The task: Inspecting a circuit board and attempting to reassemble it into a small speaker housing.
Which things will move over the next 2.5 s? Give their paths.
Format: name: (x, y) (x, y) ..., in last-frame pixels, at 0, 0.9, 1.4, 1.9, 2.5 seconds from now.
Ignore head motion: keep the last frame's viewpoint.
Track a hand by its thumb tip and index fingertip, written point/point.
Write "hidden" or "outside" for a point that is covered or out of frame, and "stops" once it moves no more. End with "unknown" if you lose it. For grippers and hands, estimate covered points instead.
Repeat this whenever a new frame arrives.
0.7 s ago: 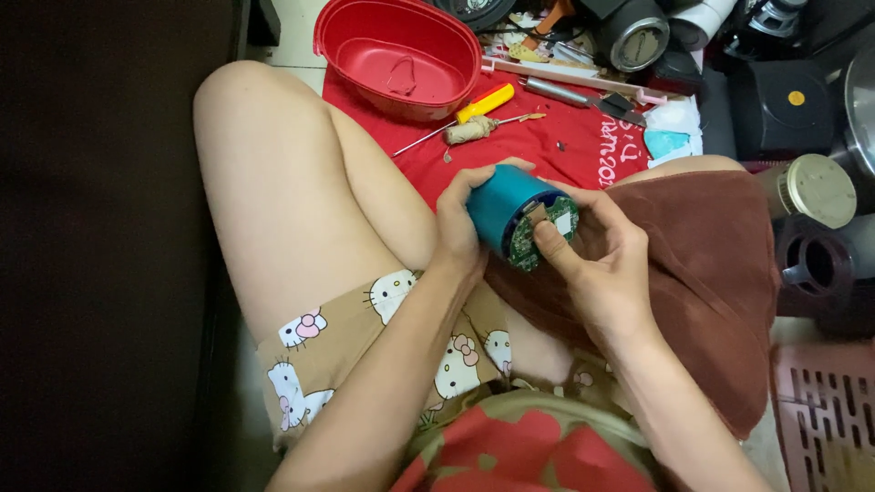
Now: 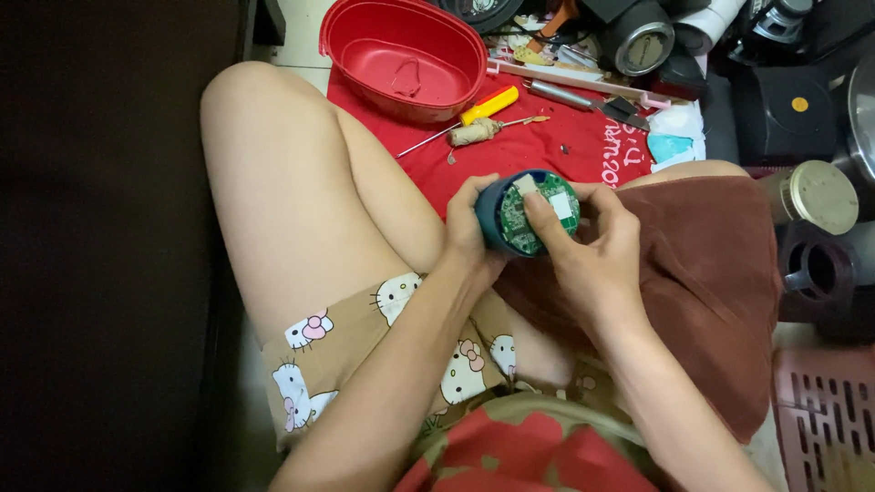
teal cylindrical speaker housing with green circuit board: (526, 213) (498, 191) (484, 192) (491, 209) (499, 219)
left hand: (502, 161)/(500, 188) (477, 161)/(512, 161) (475, 163)/(529, 162) (497, 167)/(549, 178) (513, 167)/(558, 181)
right hand: (524, 196)/(547, 187) (618, 180)/(586, 192) (584, 188)/(573, 196) (582, 183)/(569, 195) (575, 180)/(563, 195)

